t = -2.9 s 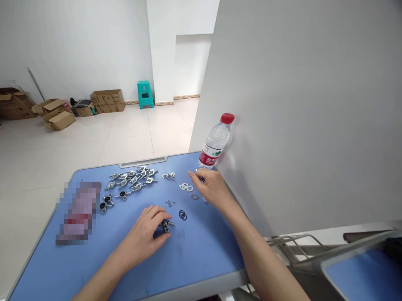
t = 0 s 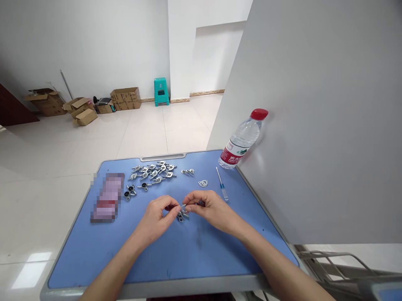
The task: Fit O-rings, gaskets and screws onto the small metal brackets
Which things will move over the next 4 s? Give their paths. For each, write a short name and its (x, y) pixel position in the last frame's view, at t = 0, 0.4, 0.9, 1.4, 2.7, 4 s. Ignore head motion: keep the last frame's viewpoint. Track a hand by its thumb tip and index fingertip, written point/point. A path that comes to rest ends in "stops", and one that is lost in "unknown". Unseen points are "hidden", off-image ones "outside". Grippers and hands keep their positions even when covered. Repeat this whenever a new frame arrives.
thin metal gasket: (183, 207) (184, 215) (180, 214) (179, 215) (182, 216) (183, 218)
left hand: (179, 207)/(180, 214) (179, 215)/(180, 224) (170, 210)/(180, 212) (170, 212)/(181, 213) (179, 215)/(181, 215) (180, 212)/(181, 214)
right hand: (186, 208)/(183, 209) (190, 212)/(188, 218) (192, 215)/(189, 221) (186, 211)/(183, 213) (192, 217)/(191, 222) (193, 219)/(193, 225)

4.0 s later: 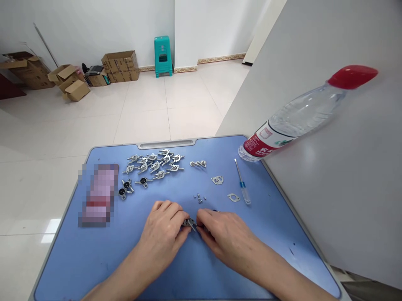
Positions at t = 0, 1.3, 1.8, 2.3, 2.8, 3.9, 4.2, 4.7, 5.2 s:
right hand: (203, 224)/(203, 232) (193, 230)/(194, 237) (203, 225)/(203, 228) (200, 220)/(200, 227) (200, 222)/(201, 229) stops

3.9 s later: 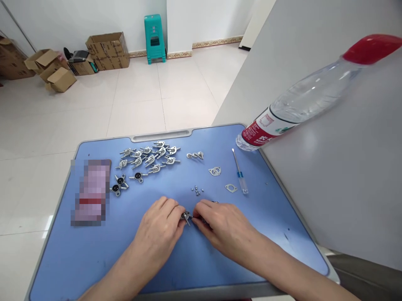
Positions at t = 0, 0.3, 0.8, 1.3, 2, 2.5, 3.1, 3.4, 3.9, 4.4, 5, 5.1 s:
left hand: (181, 214)/(186, 218) (182, 214)/(186, 218) (183, 217)/(185, 222) (182, 216)/(187, 217) (184, 221)/(188, 226) (183, 221)/(187, 224) (184, 222)/(189, 224) (185, 222)/(188, 224) (186, 223)/(187, 221) (184, 226)/(185, 223) stops
right hand: (198, 215)/(200, 222) (197, 215)/(200, 223) (198, 215)/(200, 223) (197, 216)/(200, 223) (200, 222)/(204, 229) (200, 221)/(205, 231) (202, 219)/(206, 230) (202, 219)/(207, 231) (201, 225)/(205, 229) (198, 223)/(201, 232) (196, 222)/(199, 230) (193, 226)/(197, 229)

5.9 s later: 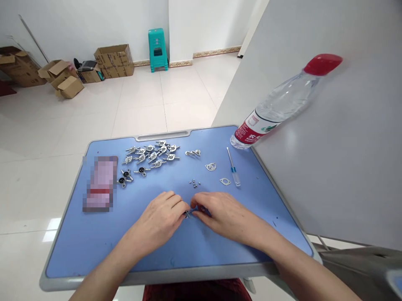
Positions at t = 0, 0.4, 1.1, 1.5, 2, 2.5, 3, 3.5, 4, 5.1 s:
small metal bracket with black centre: (188, 212) (186, 211) (183, 203) stops
thin metal gasket: (188, 212) (185, 210) (175, 215) stops
small screwdriver with clear reddish handle: hidden hidden hidden hidden (206, 190) (197, 191) (207, 196) (195, 198) hidden (201, 191)
left hand: (184, 212)/(187, 215) (179, 207)/(182, 214) (168, 210)/(172, 217) (174, 202)/(178, 197) (179, 203)/(186, 199) (179, 203)/(186, 202) (181, 204)/(183, 204) (181, 205)/(183, 205) (179, 205)/(181, 204) (178, 205)/(184, 185)
right hand: (197, 211)/(198, 215) (193, 208)/(192, 211) (194, 201)/(192, 204) (205, 179)/(200, 190) (203, 180)/(198, 176) (198, 187)/(190, 183) (194, 196)/(195, 198) (192, 201)/(193, 199) (192, 201)/(188, 202) (193, 194)/(194, 196)

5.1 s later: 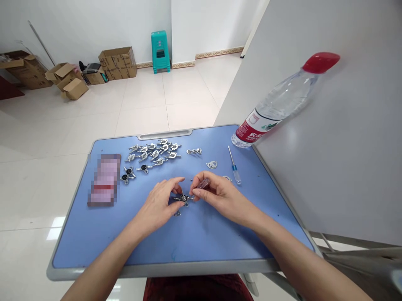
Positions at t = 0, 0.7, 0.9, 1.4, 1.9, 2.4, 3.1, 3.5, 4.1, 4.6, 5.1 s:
thin metal gasket: (178, 213) (178, 213) (178, 213) (178, 213) (178, 213) (176, 214) (178, 199) (180, 202) (183, 189) (184, 197) (183, 199)
small screwdriver with clear reddish handle: (201, 186) (200, 187) (201, 186) (203, 187) (206, 183) (206, 185) (199, 212) (200, 208) (198, 193) (196, 183) (192, 180)
left hand: (179, 201)/(185, 182) (178, 194)/(184, 183) (177, 196)/(184, 183) (176, 199)/(184, 183) (170, 206)/(171, 206) (171, 214)/(173, 219) (177, 197)/(177, 191) (179, 194)/(179, 186) (176, 203)/(180, 184) (178, 203)/(181, 189) (182, 203)/(180, 201)
right hand: (194, 190)/(194, 191) (194, 188)/(191, 191) (194, 188)/(191, 191) (195, 190)/(193, 194) (200, 185)/(199, 188) (200, 187)/(199, 190) (197, 199)/(186, 204) (197, 197)/(188, 203) (196, 185)/(186, 190) (195, 191)/(187, 200) (198, 193)/(190, 202)

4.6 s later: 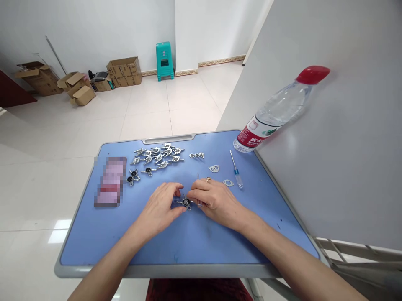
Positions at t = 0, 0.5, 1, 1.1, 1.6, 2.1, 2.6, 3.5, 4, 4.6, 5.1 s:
small screwdriver with clear reddish handle: (199, 186) (195, 183) (204, 178) (203, 179) (203, 185) (204, 187) (204, 188) (216, 189) hidden hidden hidden
left hand: (181, 205)/(184, 191) (185, 205)/(183, 203) (187, 207)/(183, 201) (187, 206)/(183, 202) (184, 204)/(184, 204) stops
right hand: (198, 194)/(189, 202) (200, 196)/(192, 204) (199, 199)/(199, 200) (198, 203)/(200, 204) (199, 201)/(200, 208) (200, 202)/(200, 211) (199, 204)/(201, 213) (213, 185)/(204, 189) (217, 175)/(205, 164) (210, 180)/(206, 183) (205, 181)/(206, 186)

